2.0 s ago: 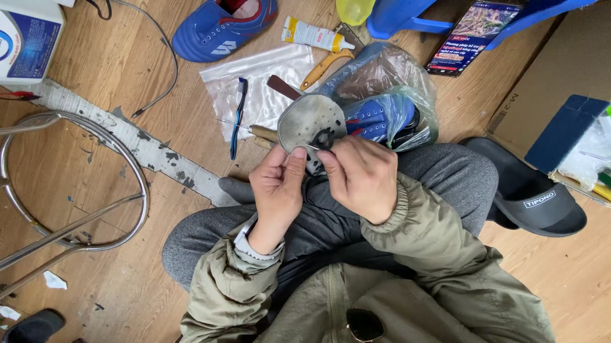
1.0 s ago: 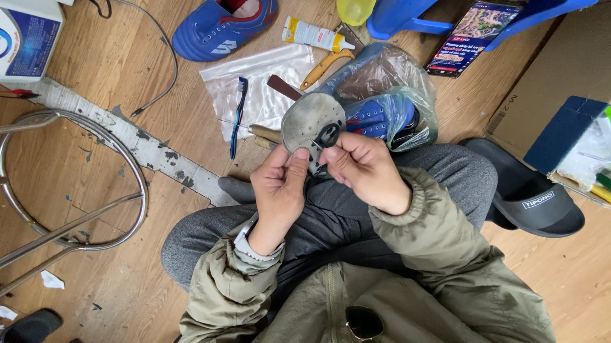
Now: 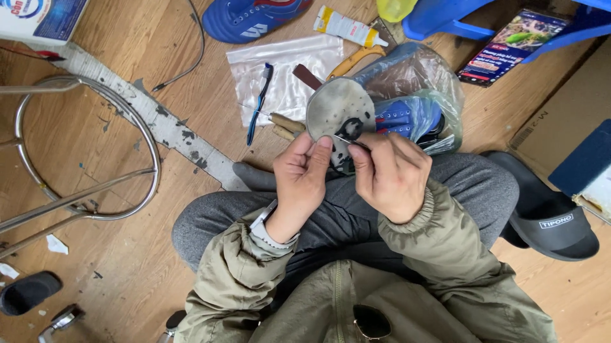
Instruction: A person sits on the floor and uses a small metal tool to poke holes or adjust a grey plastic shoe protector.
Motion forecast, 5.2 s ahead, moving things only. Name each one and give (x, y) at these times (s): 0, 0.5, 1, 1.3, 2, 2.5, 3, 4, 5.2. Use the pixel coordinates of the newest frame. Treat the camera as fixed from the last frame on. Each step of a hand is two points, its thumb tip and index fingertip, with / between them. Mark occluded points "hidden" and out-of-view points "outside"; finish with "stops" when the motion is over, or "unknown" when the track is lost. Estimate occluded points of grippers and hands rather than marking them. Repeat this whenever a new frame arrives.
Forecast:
black lace: (351, 129) (356, 129) (356, 125) (360, 125) (361, 130) (361, 129) (359, 131) (363, 128) (367, 129)
right hand: (351, 147)/(357, 140) (356, 147)/(358, 164) (357, 142)/(355, 147) (361, 139)/(361, 143) (359, 145)/(362, 142) (357, 145)/(362, 144) (355, 148)/(358, 151) (359, 145)/(355, 160) (358, 147)/(364, 152)

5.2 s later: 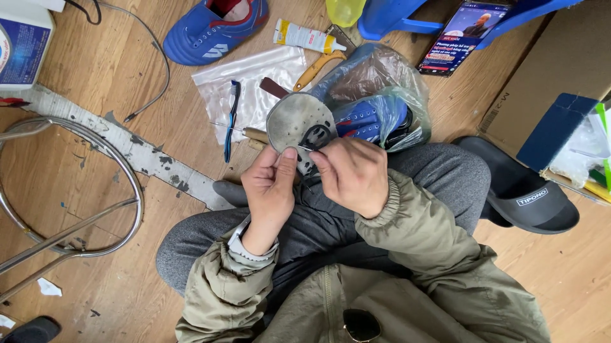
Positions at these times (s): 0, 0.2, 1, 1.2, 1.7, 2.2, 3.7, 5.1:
grey perforated shoe protector: (301, 129) (303, 129) (301, 129) (301, 127) (300, 128) (300, 128) (275, 129) (291, 138)
small metal tweezers: (306, 149) (309, 150) (300, 149) (302, 147) (305, 149) (303, 150) (280, 149) (291, 168)
black lace: (317, 136) (319, 137) (315, 137) (314, 135) (314, 135) (313, 136) (292, 132) (297, 170)
left hand: (290, 154)/(298, 143) (291, 155)/(299, 143) (289, 152)/(298, 141) (288, 152)/(296, 141) (287, 154)/(297, 142) (286, 152)/(295, 143) (263, 151)/(275, 143) (281, 161)/(286, 150)
right hand: (310, 155)/(319, 157) (313, 151)/(321, 161) (308, 150)/(307, 154) (302, 149)/(313, 155) (308, 152)/(319, 158) (307, 152)/(316, 156) (287, 151)/(287, 159) (296, 167)/(302, 169)

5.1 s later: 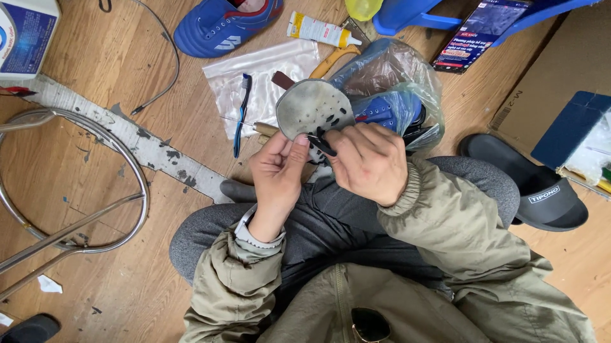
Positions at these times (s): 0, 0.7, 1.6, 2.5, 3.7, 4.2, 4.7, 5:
black lace: (324, 144) (324, 129) (336, 117) (330, 132) (336, 117) (337, 117) (341, 118) (328, 135)

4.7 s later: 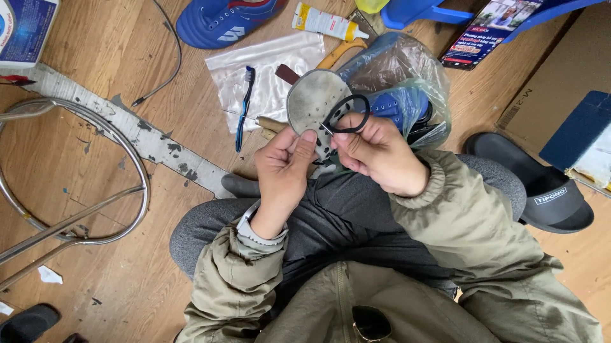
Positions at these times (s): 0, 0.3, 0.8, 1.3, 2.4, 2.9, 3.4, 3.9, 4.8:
grey perforated shoe protector: (319, 109) (319, 112) (321, 110) (319, 110) (319, 110) (310, 112) (309, 112) (310, 111) (325, 125)
small metal tweezers: (328, 131) (316, 132) (319, 134) (319, 134) (321, 132) (318, 134) (321, 132) (321, 130) (374, 96)
black lace: (349, 113) (336, 131) (342, 131) (341, 126) (342, 127) (340, 120) (344, 118) (344, 105) (279, 121)
left hand: (306, 135)/(313, 128) (308, 137)/(315, 128) (310, 140)/(318, 133) (308, 138)/(316, 131) (312, 140)/(316, 130) (302, 137)/(309, 151) (300, 134)/(308, 148) (301, 134)/(310, 144) (316, 144)/(311, 126)
right hand: (338, 130)/(336, 147) (326, 133)/(332, 130) (324, 134)/(334, 131) (323, 133)/(333, 132) (328, 133)/(334, 133) (323, 135)/(326, 139) (322, 134)/(325, 151) (326, 130)/(325, 145) (384, 98)/(368, 110)

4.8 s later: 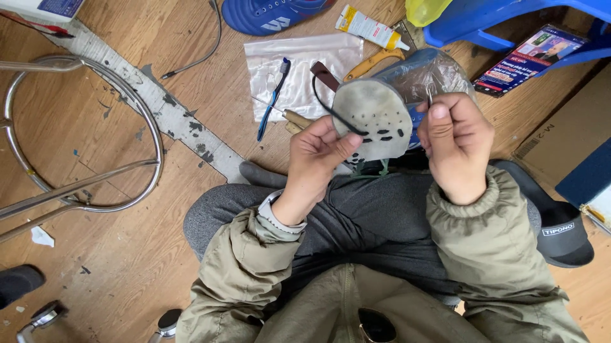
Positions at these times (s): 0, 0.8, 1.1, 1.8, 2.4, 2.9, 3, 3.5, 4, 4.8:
grey perforated shoe protector: (372, 120) (373, 141) (369, 127) (369, 124) (363, 124) (358, 124) (355, 118) (373, 120) (381, 114) (358, 111)
small metal tweezers: (430, 99) (397, 145) (394, 132) (395, 133) (387, 129) (381, 135) (383, 134) (402, 124) (412, 132) (371, 133)
black lace: (327, 109) (314, 166) (317, 156) (312, 171) (310, 160) (312, 159) (312, 153) (308, 159) hidden hidden
left hand: (360, 136)/(357, 119) (374, 150)/(373, 150) (374, 142)/(377, 140) (375, 147)/(374, 141) (365, 140)/(371, 135) (370, 138)/(373, 134) (348, 140)/(380, 131) (355, 134)/(361, 119) (351, 162)/(347, 132) (343, 141)/(354, 133)
right hand: (440, 102)/(419, 112) (413, 148)/(415, 138) (413, 131)/(413, 119) (400, 132)/(409, 124) (401, 122)/(403, 115) (390, 138)/(392, 128) (392, 137)/(385, 135) (407, 125)/(403, 119) (419, 126)/(423, 123) (383, 133)/(380, 120)

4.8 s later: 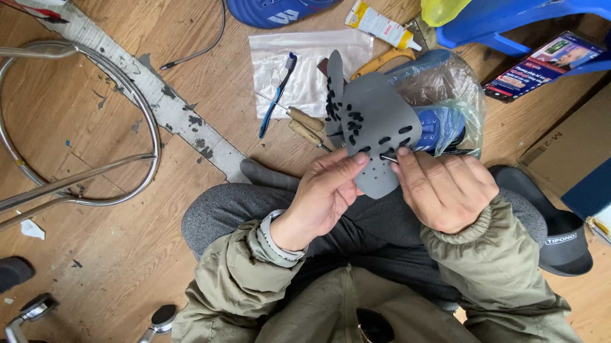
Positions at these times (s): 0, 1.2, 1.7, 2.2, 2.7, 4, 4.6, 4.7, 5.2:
grey perforated shoe protector: (374, 130) (370, 124) (372, 126) (371, 127) (375, 128) (360, 128) (362, 128) stops
left hand: (356, 159)/(368, 151) (378, 150)/(366, 175) (376, 161)/(376, 161) (372, 161)/(374, 160) (372, 158)/(376, 163) (360, 148)/(365, 161) (364, 156)/(369, 160) (362, 156)/(369, 154) (366, 154)/(369, 163)
right hand: (402, 160)/(399, 146) (392, 155)/(393, 146) (399, 158)/(391, 160) (393, 163)/(395, 154) (392, 163)/(392, 161) (389, 164)/(388, 153) (388, 157)/(390, 147) (387, 166)/(383, 163) (386, 162)/(390, 149)

